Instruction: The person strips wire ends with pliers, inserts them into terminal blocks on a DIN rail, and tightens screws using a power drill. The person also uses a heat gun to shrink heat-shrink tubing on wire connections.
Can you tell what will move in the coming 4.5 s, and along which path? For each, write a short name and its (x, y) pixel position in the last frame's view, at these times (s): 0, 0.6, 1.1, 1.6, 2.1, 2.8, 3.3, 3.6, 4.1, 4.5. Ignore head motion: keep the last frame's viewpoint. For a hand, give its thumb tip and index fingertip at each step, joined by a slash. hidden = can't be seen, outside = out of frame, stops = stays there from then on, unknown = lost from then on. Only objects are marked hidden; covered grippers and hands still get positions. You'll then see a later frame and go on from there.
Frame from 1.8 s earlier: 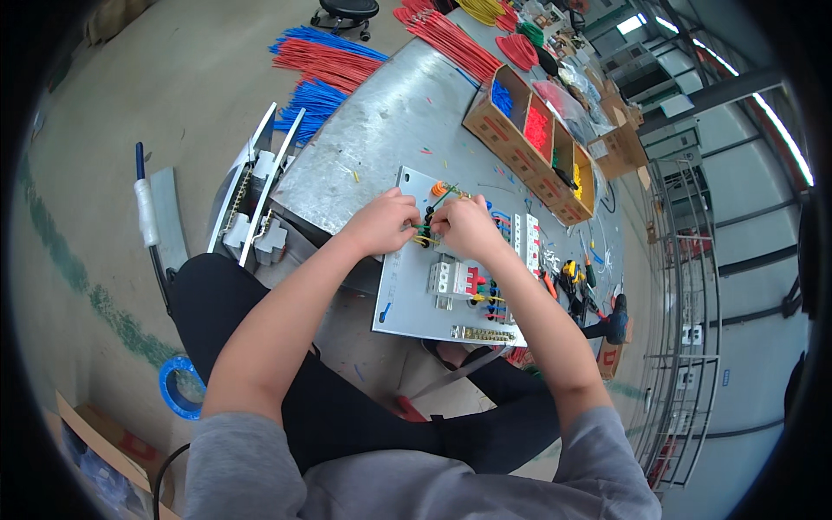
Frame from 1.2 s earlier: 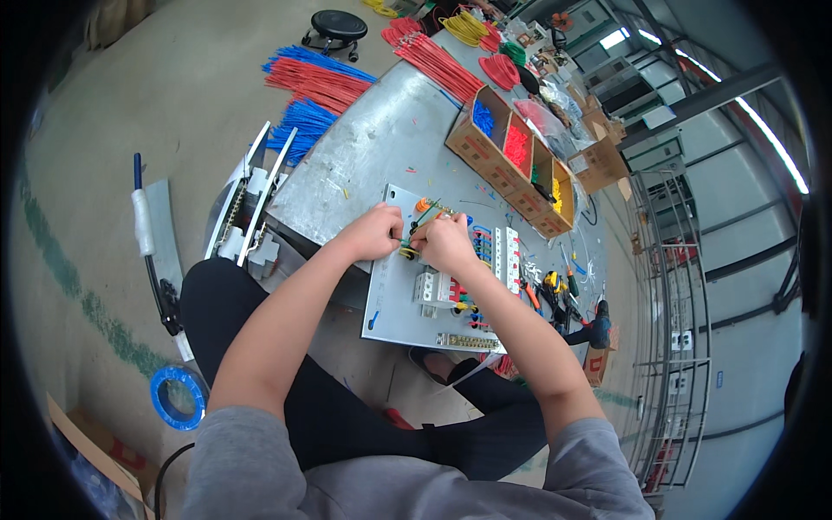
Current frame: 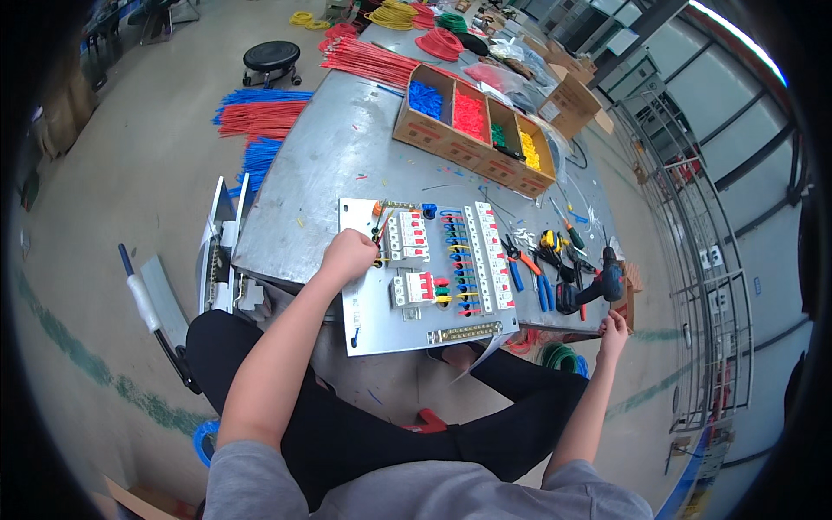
blue and black cordless drill: (606, 282) (608, 280) (553, 225) (469, 212) (457, 204) (446, 191) (548, 167) (585, 254) (621, 258) (625, 286)
short green wire: (378, 251) (378, 253) (380, 257) hidden hidden hidden (374, 251) (371, 254) (348, 256) (352, 256)
left hand: (371, 253)/(371, 252) (378, 250)/(378, 254) (378, 251)/(380, 256) (384, 252)/(385, 256) (383, 249)/(384, 256) (384, 250)/(386, 258) (351, 238)/(356, 237) (361, 257)/(361, 252) (344, 257)/(344, 251) (337, 257)/(345, 254)
right hand: (605, 313)/(606, 308) (594, 277)/(598, 278) (547, 252)/(545, 246) (476, 249)/(481, 236) (473, 243)/(470, 224) (461, 230)/(453, 212) (536, 212)/(534, 182) (561, 278)/(573, 256) (598, 264)/(600, 256) (605, 281)/(607, 281)

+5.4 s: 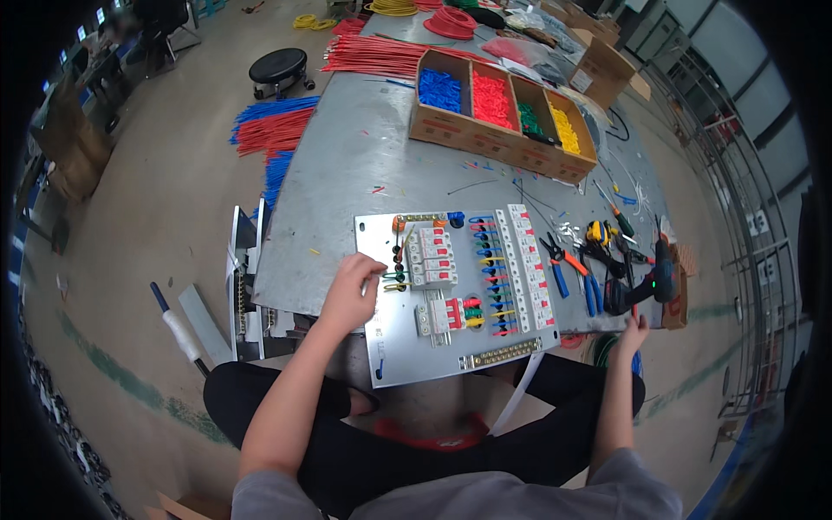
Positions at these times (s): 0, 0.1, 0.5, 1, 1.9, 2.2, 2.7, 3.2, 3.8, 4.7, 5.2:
short red wire: (398, 247) (398, 247) (398, 247) (384, 270) (389, 258) (381, 263) (376, 260) (394, 259) (392, 262) stops
left hand: (374, 279)/(380, 272) (381, 284)/(385, 276) (383, 288)/(380, 284) (382, 285)/(381, 286) (392, 265)/(391, 260) (393, 268)/(390, 262) (393, 268)/(386, 262) (391, 267)/(391, 261) stops
right hand: (626, 312)/(637, 308) (612, 323)/(625, 313) (408, 278)/(407, 270) (395, 277)/(399, 277) (402, 253)/(402, 247) (384, 254)/(381, 254) (375, 254)/(379, 253) (415, 255)/(419, 254) (412, 255)/(413, 256) (407, 257)/(404, 258) (403, 258)/(402, 257)

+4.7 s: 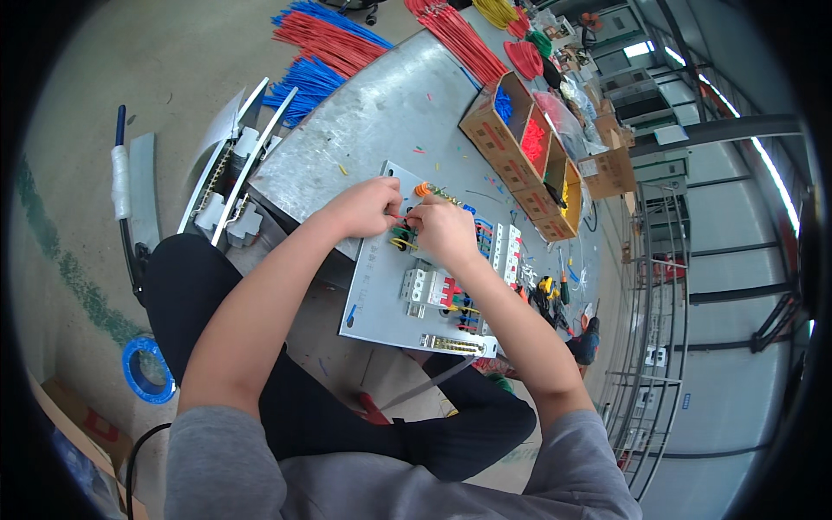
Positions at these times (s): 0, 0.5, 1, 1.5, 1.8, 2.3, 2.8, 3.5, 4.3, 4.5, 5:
blue and black cordless drill: (584, 346) (584, 346) (584, 346) (584, 346) (584, 346) (584, 346) (589, 345) (561, 254) (533, 206) (534, 205) (600, 204)
short red wire: (402, 217) (402, 217) (408, 218) (410, 225) (412, 225) (406, 227) (403, 221) (416, 228) stops
left hand: (394, 221)/(386, 217) (393, 222)/(384, 217) (401, 219)/(398, 216) (405, 220)/(406, 227) (408, 221)/(409, 226) (409, 225)/(407, 229) (405, 217)/(406, 224) (405, 221)/(411, 226) stops
right hand: (420, 223)/(415, 222) (415, 223)/(412, 221) (428, 223)/(424, 221) (440, 238)/(437, 230) (448, 241)/(446, 234) (553, 369)/(558, 367) (577, 335)/(577, 337) (534, 280)/(541, 268) (521, 239)/(531, 242) (525, 240)/(531, 235) (587, 237)/(589, 219)

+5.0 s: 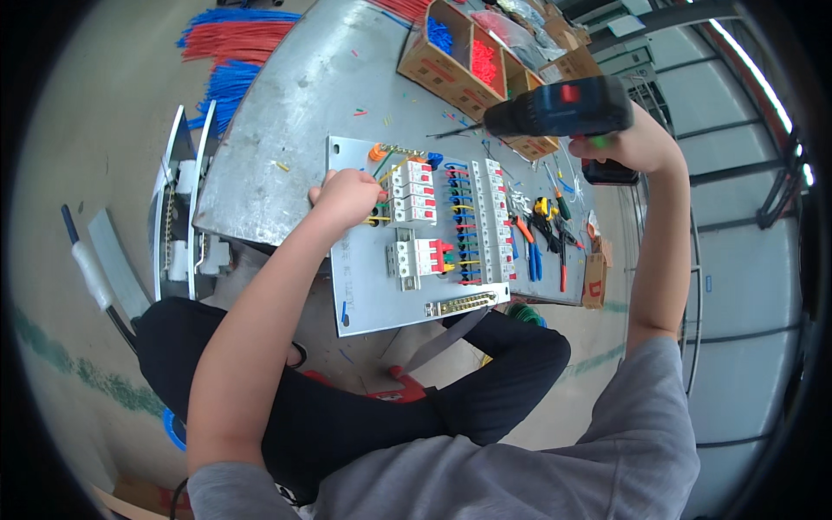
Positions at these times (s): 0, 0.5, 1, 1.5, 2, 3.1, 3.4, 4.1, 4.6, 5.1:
blue and black cordless drill: (580, 117) (616, 256) (596, 277) (599, 270) stops
short red wire: (385, 196) (366, 196) (343, 198) (359, 201) (368, 197) (378, 201) stops
left hand: (375, 192)/(380, 197) (352, 199)/(353, 194) (323, 200)/(319, 199) (347, 204)/(341, 203) (356, 202)/(351, 199) (348, 215)/(367, 203) (345, 212)/(361, 205) (354, 213)/(350, 208) (347, 214)/(367, 203) (355, 212)/(366, 203)
right hand: (575, 157)/(571, 135) (597, 250)/(600, 240) (580, 265)/(585, 261) (566, 294)/(581, 289) (430, 231)/(420, 160) (432, 236)/(414, 174) (433, 236)/(415, 174) (431, 236)/(414, 173) (430, 237)/(414, 175) (421, 234)/(412, 172)

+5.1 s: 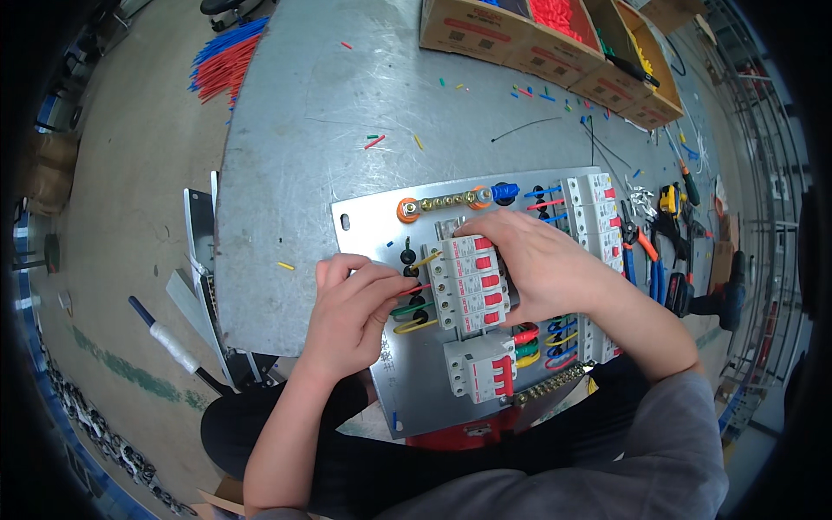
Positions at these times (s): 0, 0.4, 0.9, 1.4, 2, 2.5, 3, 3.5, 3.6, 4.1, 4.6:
left hand: (394, 301)/(408, 285) (406, 318)/(408, 281) (418, 335)/(407, 262) (414, 331)/(412, 256) (419, 336)/(414, 262) (379, 311)/(399, 296) (386, 309)/(388, 300) (393, 330)/(389, 313) (392, 327)/(390, 312) (398, 346)/(392, 331) (383, 275)/(384, 270)
right hand: (494, 308)/(467, 229) (496, 308)/(469, 231) (500, 312)/(465, 231) (503, 313)/(464, 231) (498, 319)/(467, 241) (496, 320)/(467, 239) (498, 321)/(467, 240) (499, 320)/(467, 239) (499, 320)/(467, 239) (492, 323)/(466, 239) (491, 329)/(472, 226)

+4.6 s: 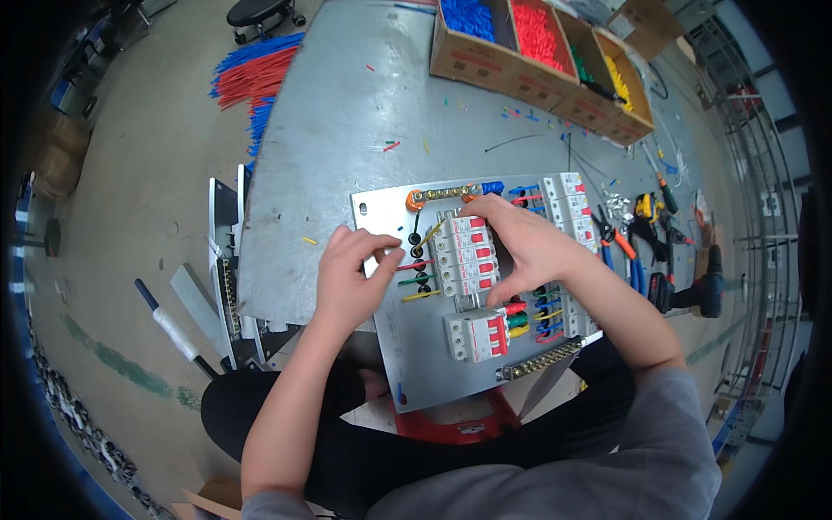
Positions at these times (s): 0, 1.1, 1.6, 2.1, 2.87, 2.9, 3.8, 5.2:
short yellow wire: (429, 235) (381, 249) (378, 251) (413, 254) (375, 253) (380, 253) (396, 253) (396, 246)
left hand: (393, 254)/(394, 249) (414, 246)/(405, 234) (413, 246)/(406, 232) (410, 245)/(412, 233) (403, 245)/(397, 223) (404, 246)/(398, 226) (401, 244)/(400, 242) (404, 242)/(396, 242)
right hand: (485, 300)/(468, 213) (398, 244)/(398, 240) (384, 246)/(389, 239) (443, 250)/(447, 243) (397, 241)/(394, 233) (402, 238)/(399, 230) (426, 239)/(423, 237) (430, 217)/(418, 216)

